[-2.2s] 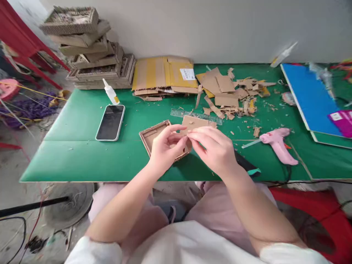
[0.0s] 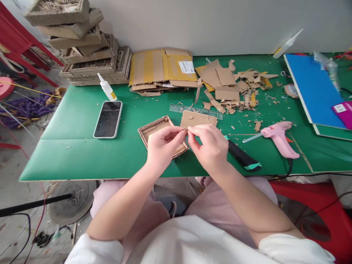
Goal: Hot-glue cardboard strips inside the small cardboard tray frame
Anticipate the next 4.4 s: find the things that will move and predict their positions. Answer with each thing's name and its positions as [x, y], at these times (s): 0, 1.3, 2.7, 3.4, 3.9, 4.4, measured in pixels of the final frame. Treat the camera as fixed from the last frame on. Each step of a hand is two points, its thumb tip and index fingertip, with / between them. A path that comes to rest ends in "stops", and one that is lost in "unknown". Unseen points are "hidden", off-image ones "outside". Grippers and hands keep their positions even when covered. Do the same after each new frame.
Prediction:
left hand: [187, 132]/[186, 132] [186, 130]/[186, 132] [186, 132]/[185, 130] [186, 133]/[183, 122] [182, 136]/[184, 120] [181, 133]/[186, 124]

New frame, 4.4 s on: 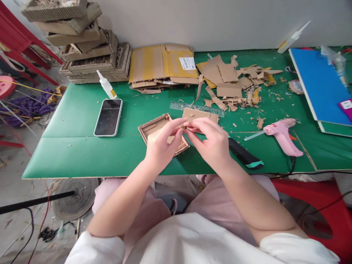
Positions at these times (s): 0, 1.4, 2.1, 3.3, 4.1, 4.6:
small cardboard strip: [184, 128] [182, 129] [186, 130] [185, 130] [185, 137] [179, 137]
left hand: [181, 130]/[187, 121] [186, 131]/[184, 129] [185, 135]/[182, 128] [181, 132]/[186, 131] [191, 142]/[193, 133] [187, 137]/[191, 132]
right hand: [188, 129]/[184, 127] [187, 130]/[184, 130] [189, 134]/[184, 130] [185, 137]/[183, 129] [186, 136]/[184, 136] [183, 136]/[182, 136]

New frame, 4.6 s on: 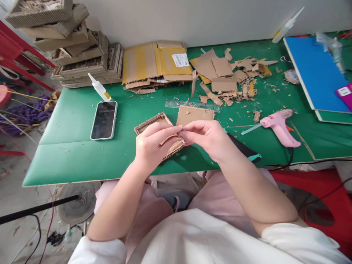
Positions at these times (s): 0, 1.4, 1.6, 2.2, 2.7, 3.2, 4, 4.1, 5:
small cardboard strip: [173, 136] [174, 127] [181, 115] [183, 113] [182, 117] [182, 117] [184, 119] stops
pink hot glue gun: [278, 125] [302, 114] outside [305, 100] [290, 111] [286, 112] stops
left hand: [181, 135]/[184, 130] [176, 131]/[177, 122] [183, 120]/[182, 110] [189, 124]/[186, 105] [187, 126]/[189, 104] [187, 126]/[190, 107] [189, 127]/[195, 110] stops
right hand: [177, 135]/[177, 135] [290, 123]/[299, 126] outside/[336, 106] [349, 109]/[258, 115] [325, 127]/[243, 131] unknown

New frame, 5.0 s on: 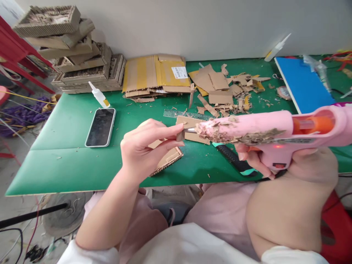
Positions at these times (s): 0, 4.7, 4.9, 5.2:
left hand: [186, 143]/[192, 128] [181, 141]/[187, 126] [182, 143]/[188, 129] [178, 143]/[183, 129]

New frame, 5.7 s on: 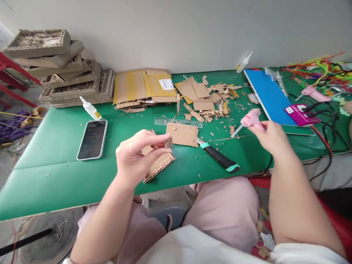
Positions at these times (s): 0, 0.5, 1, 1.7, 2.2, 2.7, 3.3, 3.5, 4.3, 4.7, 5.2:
small cardboard strip: [168, 143] [169, 144] [172, 144] [177, 147] [176, 147] [174, 145] [176, 144] [175, 143] [173, 140] [173, 141] [176, 140]
pink hot glue gun: [238, 124] [242, 130] stops
left hand: [170, 150]/[169, 137] [174, 152]/[174, 138] [177, 151]/[178, 138] [180, 154]/[182, 140] [179, 151]/[182, 145] [175, 147]/[178, 143] [178, 148]/[178, 146] [177, 146]/[178, 143] [169, 145]/[173, 140] [172, 146]/[175, 136] [175, 140]/[171, 135]

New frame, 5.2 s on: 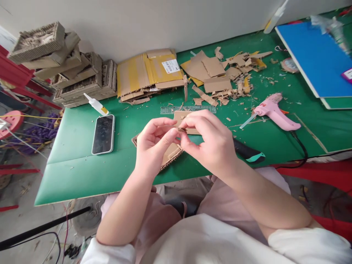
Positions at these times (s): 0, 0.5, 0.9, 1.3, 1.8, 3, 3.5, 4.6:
small cardboard strip: [180, 131] [179, 129] [182, 130] [185, 132] [186, 133] [183, 137] [182, 137] [182, 140]
left hand: [178, 131]/[174, 125] [177, 128]/[169, 129] [177, 132]/[177, 126] [178, 135]/[180, 130] [180, 138]/[182, 131] [181, 143]/[183, 134] [178, 145]/[181, 136] [176, 146]/[181, 132]
right hand: [185, 131]/[179, 134] [183, 129]/[179, 132] [185, 131]/[182, 134] [187, 132]/[185, 137] [188, 133]/[186, 139] [186, 137]/[184, 143] [184, 140]/[183, 142] [184, 141]/[182, 144]

